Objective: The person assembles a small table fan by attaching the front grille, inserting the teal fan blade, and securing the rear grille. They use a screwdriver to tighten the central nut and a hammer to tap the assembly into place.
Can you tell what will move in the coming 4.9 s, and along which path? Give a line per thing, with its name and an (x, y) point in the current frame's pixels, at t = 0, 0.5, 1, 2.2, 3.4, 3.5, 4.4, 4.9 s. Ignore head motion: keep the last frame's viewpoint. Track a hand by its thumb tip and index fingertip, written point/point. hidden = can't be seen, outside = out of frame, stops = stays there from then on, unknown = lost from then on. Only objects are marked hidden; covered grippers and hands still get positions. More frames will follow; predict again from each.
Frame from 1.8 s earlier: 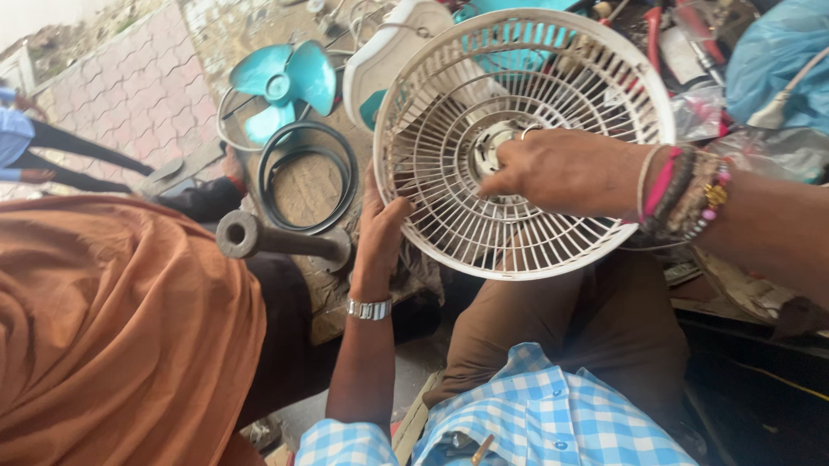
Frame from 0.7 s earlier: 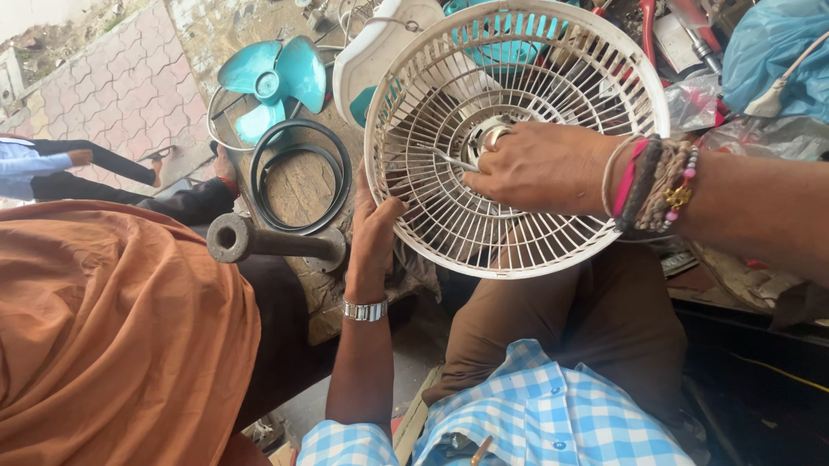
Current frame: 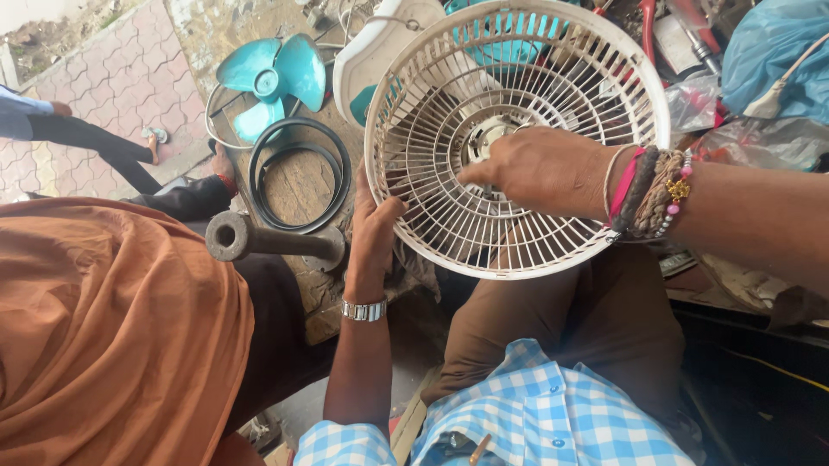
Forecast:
white table fan with rear grille: (500, 148) (499, 147) (499, 146) (496, 157) (464, 174) (466, 167) (473, 170) (476, 171)
yellow oil bottle with red cap: hidden hidden hidden hidden (567, 43) (577, 36) (538, 151) (531, 162)
thin metal T-handle wrench: hidden hidden (448, 194) (458, 162) hidden hidden (634, 68) (634, 68)
left hand: (398, 206)/(378, 147) (398, 205)/(374, 152) (399, 209)/(377, 154) (402, 228)/(363, 180) (364, 225)/(333, 171) (367, 223)/(336, 173) (374, 228)/(344, 172) (376, 227)/(345, 172)
right hand: (498, 179)/(458, 171) (502, 180)/(511, 168) (463, 205)/(495, 184) (458, 176)/(483, 191) (574, 36)/(606, 44) (570, 34)/(604, 34) (547, 172)/(536, 128) (538, 181)/(530, 140)

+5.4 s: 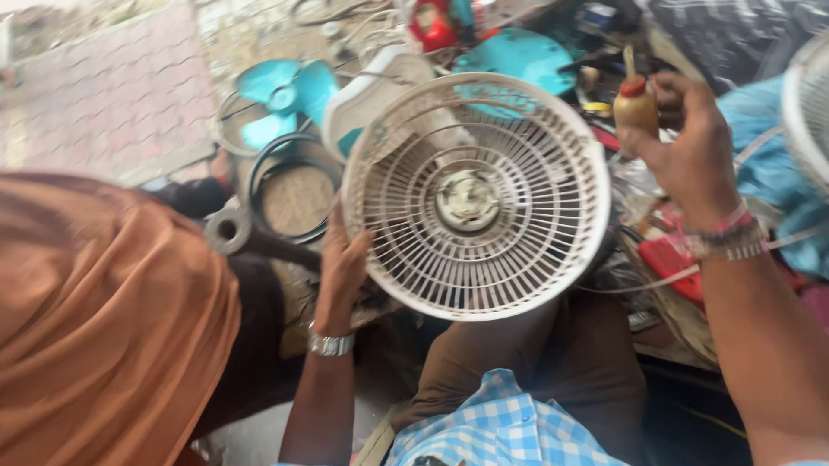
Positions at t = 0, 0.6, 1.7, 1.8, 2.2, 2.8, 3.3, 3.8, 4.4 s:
yellow oil bottle with red cap: (635, 111) (617, 95) stops
left hand: (369, 234)/(348, 181) (361, 230)/(336, 184) (465, 165)/(446, 189) (468, 166)/(447, 189) (474, 185)/(456, 188) (458, 175)/(444, 196) (475, 185)/(449, 199) (459, 179)/(452, 199) (469, 178)/(447, 201)
right hand: (619, 134)/(660, 85) (611, 105)/(632, 78) (577, 214)/(589, 172) (578, 214)/(589, 170) (578, 212)/(592, 171) stops

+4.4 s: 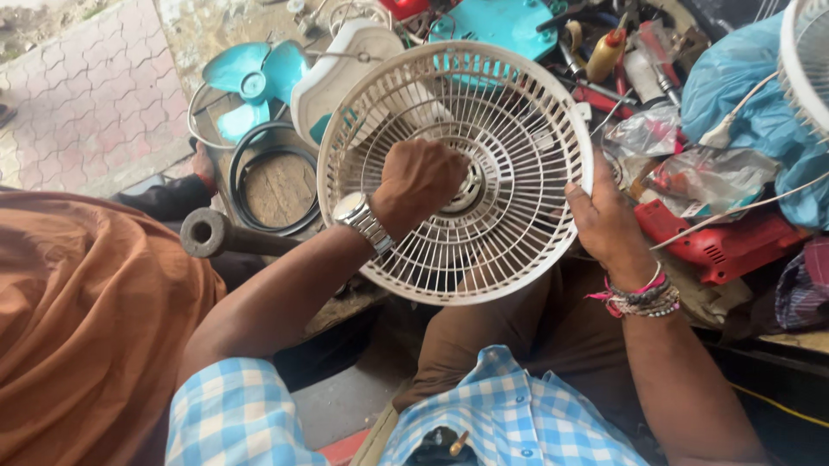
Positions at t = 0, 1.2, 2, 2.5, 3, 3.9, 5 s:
white table fan with rear grille: (452, 181) (462, 171) (402, 83) (441, 97) (427, 107) stops
dirty brown rag: hidden hidden (354, 271) (354, 271) (354, 271) (369, 244) (431, 234)
left hand: (454, 156)/(433, 182) (344, 155)/(347, 137) (410, 196)/(423, 184) (562, 135)/(581, 137) (432, 185)/(436, 174) (415, 240)/(402, 212) (436, 257)/(434, 233)
right hand: (569, 184)/(584, 143) (546, 256)/(574, 198) (525, 128)/(541, 8) (558, 145)/(601, 67) (570, 159)/(629, 115) (572, 267)/(599, 223) (470, 237)/(446, 231)

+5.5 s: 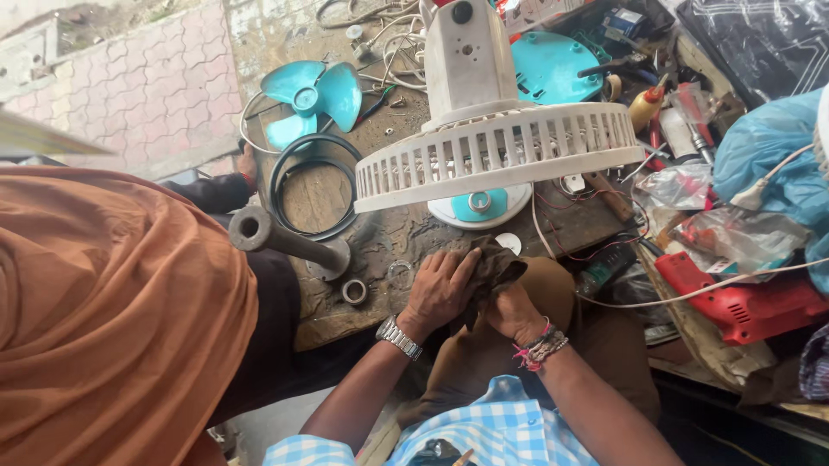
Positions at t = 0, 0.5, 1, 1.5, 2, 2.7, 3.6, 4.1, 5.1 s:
white table fan with rear grille: (482, 133) (482, 133) (482, 133) (481, 126) (462, 135) (475, 148) (498, 115) (483, 127) (513, 116)
dirty brown rag: (482, 269) (392, 244) stops
left hand: (476, 280)/(476, 247) (471, 191)/(482, 186) (481, 179)/(487, 181) (433, 205)/(410, 195) (425, 161)/(427, 150) (382, 193)/(351, 153) (479, 94)/(368, 48) (462, 124)/(358, 78) (506, 58)/outside
right hand: (489, 266)/(479, 260) (490, 297)/(488, 274) (489, 299)/(489, 274) (604, 159)/(629, 89) (506, 273)/(538, 223) (576, 169)/(570, 169) (551, 141)/(558, 132) (534, 151)/(554, 112) (540, 169)/(544, 138)

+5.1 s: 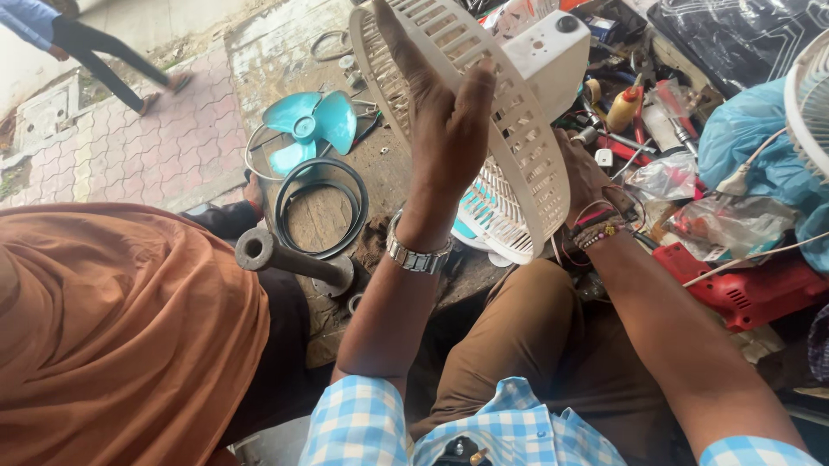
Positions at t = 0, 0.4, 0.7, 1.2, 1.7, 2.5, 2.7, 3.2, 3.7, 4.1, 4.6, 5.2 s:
white table fan with rear grille: (499, 123) (508, 124) (502, 123) (504, 122) (502, 134) (477, 101) (477, 101) (477, 101) (468, 80) (488, 110) (488, 129) (484, 134)
teal three-blade propeller: (304, 127) (304, 127) (304, 127) (304, 127) (304, 127) (304, 127) (304, 127) (304, 127) (302, 108) (306, 104) (294, 61) (417, 253)
large black ring: (321, 208) (321, 208) (321, 208) (321, 208) (321, 208) (321, 208) (321, 208) (321, 208) (321, 208) (302, 189) (330, 187) (332, 188)
left hand: (482, 68)/(370, 9) (491, 77)/(380, 13) (481, 72)/(371, 14) (485, 78)/(372, 21) (483, 95)/(378, 43) (388, 130)/(384, 133) (359, 124)/(347, 128) (360, 131)/(341, 126) (351, 137)/(334, 130) (337, 114)/(338, 118) (265, 79)/(267, 79) (396, 248)/(389, 236)
right hand: (531, 173)/(533, 143) (512, 166)/(513, 145) (538, 162)/(543, 142) (554, 161)/(559, 148) (539, 178)/(543, 167) (475, 318)/(480, 308) (472, 331)/(474, 317) (435, 306)/(416, 288) (420, 222)/(418, 217) (519, 266)/(517, 254) (494, 290)/(503, 273) (471, 285)/(465, 235)

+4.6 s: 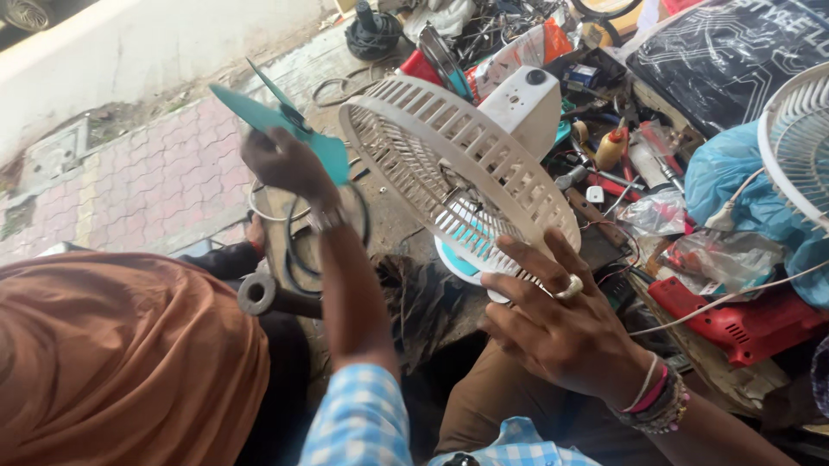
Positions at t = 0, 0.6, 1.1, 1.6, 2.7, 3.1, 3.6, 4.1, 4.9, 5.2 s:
white table fan with rear grille: (477, 175) (473, 182) (473, 182) (473, 182) (473, 182) (482, 174) (478, 203) (508, 212) (509, 220) (505, 222)
teal three-blade propeller: (293, 123) (412, 299) (390, 285) (381, 294) (409, 272) (397, 243) (395, 250) (399, 277) (413, 282) (416, 285)
left hand: (266, 125)/(268, 124) (392, 286)/(385, 274) (414, 295)/(389, 243) (373, 264)/(397, 255) (418, 271)/(396, 225) (409, 246)/(383, 202) (437, 259)/(396, 209) (463, 281)/(424, 226) stops
right hand: (487, 330)/(495, 313) (468, 318)/(461, 269) (468, 328)/(451, 287) (456, 326)/(441, 315) (461, 324)/(448, 307) (535, 289)/(583, 190) (520, 351)/(560, 278) (543, 371)/(586, 305) (544, 384)/(588, 319) (540, 385)/(586, 321)

